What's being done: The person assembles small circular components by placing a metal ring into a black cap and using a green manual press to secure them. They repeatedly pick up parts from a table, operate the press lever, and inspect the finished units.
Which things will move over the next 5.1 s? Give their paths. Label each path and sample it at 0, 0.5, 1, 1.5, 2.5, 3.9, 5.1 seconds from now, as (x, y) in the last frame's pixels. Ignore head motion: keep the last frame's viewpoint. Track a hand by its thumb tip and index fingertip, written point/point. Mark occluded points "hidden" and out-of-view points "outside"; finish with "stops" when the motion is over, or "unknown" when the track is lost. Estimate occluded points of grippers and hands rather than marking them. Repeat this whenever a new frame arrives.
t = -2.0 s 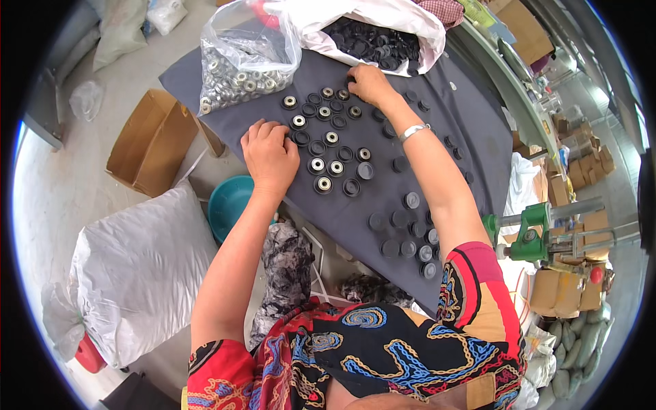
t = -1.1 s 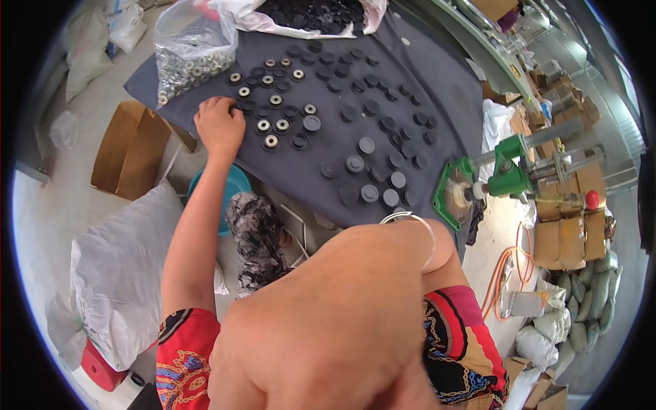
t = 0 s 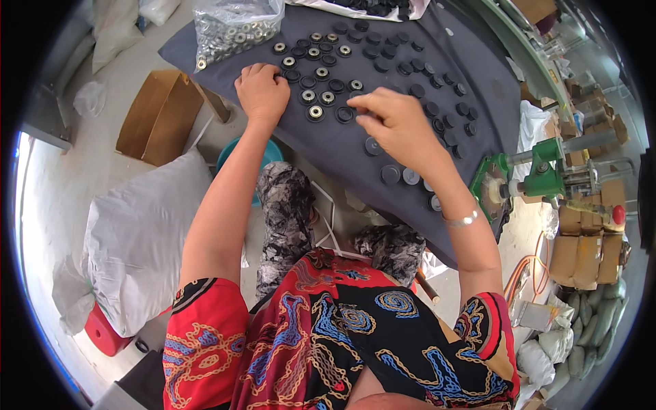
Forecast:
black plastic cap: (345, 114) (348, 123) (348, 123) (351, 108) (358, 84) hidden hidden
black plastic cap: (336, 85) (336, 85) (336, 85) (336, 85) (336, 85) (336, 87) (347, 76)
right hand: (361, 121)/(351, 106) (351, 128)/(356, 120) (343, 133)/(346, 116) (367, 137)/(362, 127) (365, 92)/(353, 77) (341, 89)/(334, 81) (347, 83)/(345, 71)

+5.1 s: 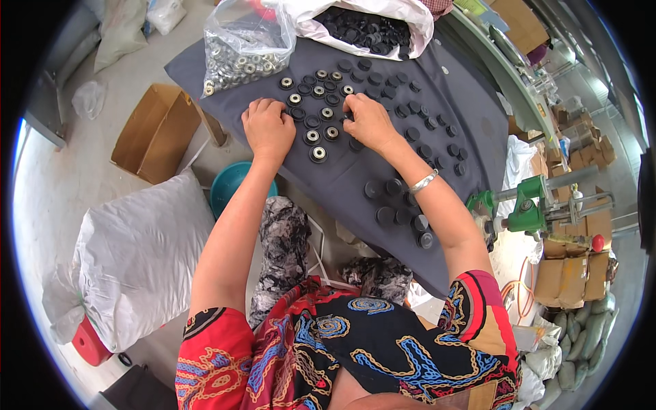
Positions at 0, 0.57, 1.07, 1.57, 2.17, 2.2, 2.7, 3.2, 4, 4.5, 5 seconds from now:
black plastic cap: (348, 115) (346, 119) (337, 124) (338, 137) (348, 139) stops
black cap with metal ring: (313, 136) (313, 136) (313, 136) (313, 136) (313, 136) (313, 136) (310, 135) hidden hidden (323, 148) (323, 148)
black plastic cap: (312, 121) (312, 121) (312, 121) (312, 121) (312, 121) (312, 121) (312, 121) (312, 121) (303, 126) (327, 100) (337, 111)
right hand: (348, 122)/(347, 110) (347, 128)/(343, 118) (339, 132)/(337, 120) (342, 143)/(339, 132) (329, 118)/(328, 110) (329, 118)/(328, 110) (304, 142)/(319, 129) (309, 152)/(318, 140) (300, 135)/(304, 122) (324, 111)/(321, 97) (336, 120)/(333, 106)

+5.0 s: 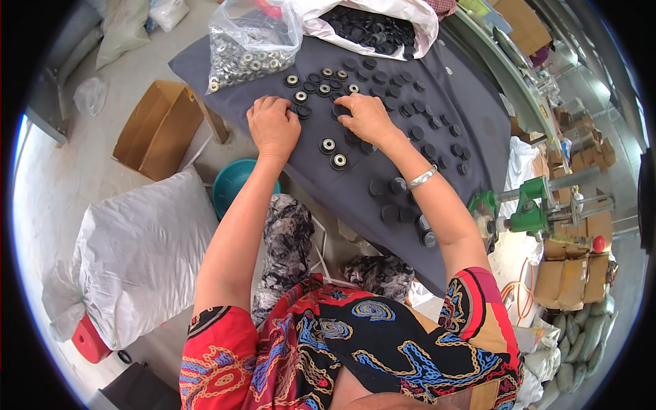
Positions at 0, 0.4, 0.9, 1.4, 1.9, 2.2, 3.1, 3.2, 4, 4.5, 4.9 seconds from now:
black plastic cap: (303, 112) (303, 112) (302, 117) (301, 122) (306, 106) (300, 93) (300, 105) stops
black plastic cap: hidden hidden hidden hidden hidden hidden (363, 74) (363, 74) (363, 74) (362, 79) (354, 85)
right hand: (341, 118)/(338, 104) (339, 123)/(341, 113) (300, 117)/(306, 102) (305, 132)/(303, 117) (309, 114)/(307, 101) (301, 102)/(301, 89) (345, 102)/(347, 101) (343, 101)/(350, 98) (344, 104)/(346, 95) (359, 87)/(359, 77) (354, 94)/(354, 84)

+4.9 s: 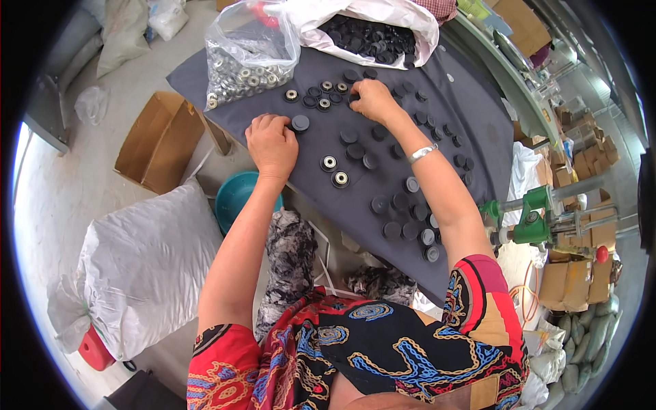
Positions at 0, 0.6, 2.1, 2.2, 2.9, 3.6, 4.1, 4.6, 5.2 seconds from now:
black plastic cap: hidden hidden (327, 99) (327, 99) (323, 102) (319, 106) (335, 114) stops
right hand: (355, 107)/(355, 96) (359, 93)/(357, 84) (331, 107)/(329, 98) (330, 106)/(329, 98) (313, 104)/(311, 96) (318, 114)/(317, 101) (343, 87)/(342, 76) (345, 89)/(344, 80) (313, 99)/(316, 86)

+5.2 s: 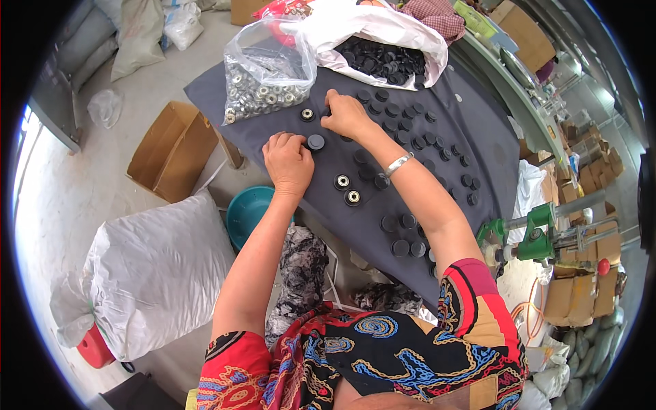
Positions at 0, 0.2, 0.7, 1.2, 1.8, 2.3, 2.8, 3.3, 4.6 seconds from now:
black plastic cap: (329, 113) (329, 113) (329, 113) (325, 111) (324, 112) (339, 103) (337, 102) (347, 97) hidden
right hand: (326, 118)/(330, 106) (332, 121)/(332, 114) (339, 93)/(334, 85) (332, 114)/(328, 111) (329, 117)/(327, 113) (343, 108)/(338, 98) (337, 109)/(335, 99) (347, 103)/(344, 93) (381, 83)/(386, 81)

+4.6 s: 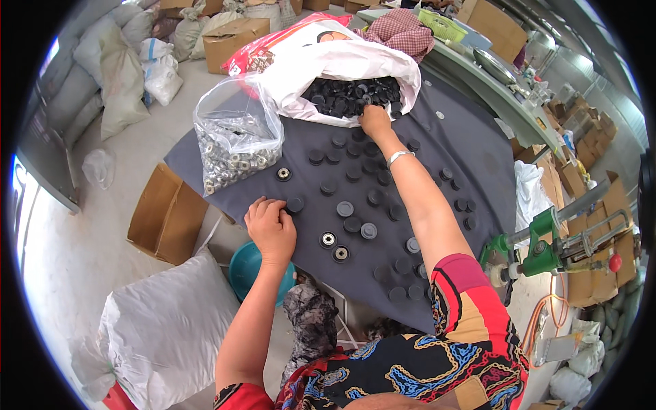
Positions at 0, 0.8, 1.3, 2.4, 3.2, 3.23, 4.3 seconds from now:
press lever with red knob: (615, 262) (615, 262) (615, 262) (615, 262) (615, 262) (615, 262) (616, 248)
black plastic cap: hidden (301, 166) (286, 170) (308, 183) (308, 183) (308, 183) hidden
left hand: (282, 212)/(283, 206) (282, 208)/(285, 203) (283, 208)/(284, 202) (272, 198)/(273, 191) (447, 287)/(455, 274) (446, 286)/(455, 273) (325, 204)/(330, 191)
right hand: (361, 119)/(366, 115) (303, 165)/(300, 161) (289, 173)/(286, 166) (521, 275)/(527, 268) (612, 272)/(618, 260) (615, 269)/(620, 257) (616, 239)/(613, 232)

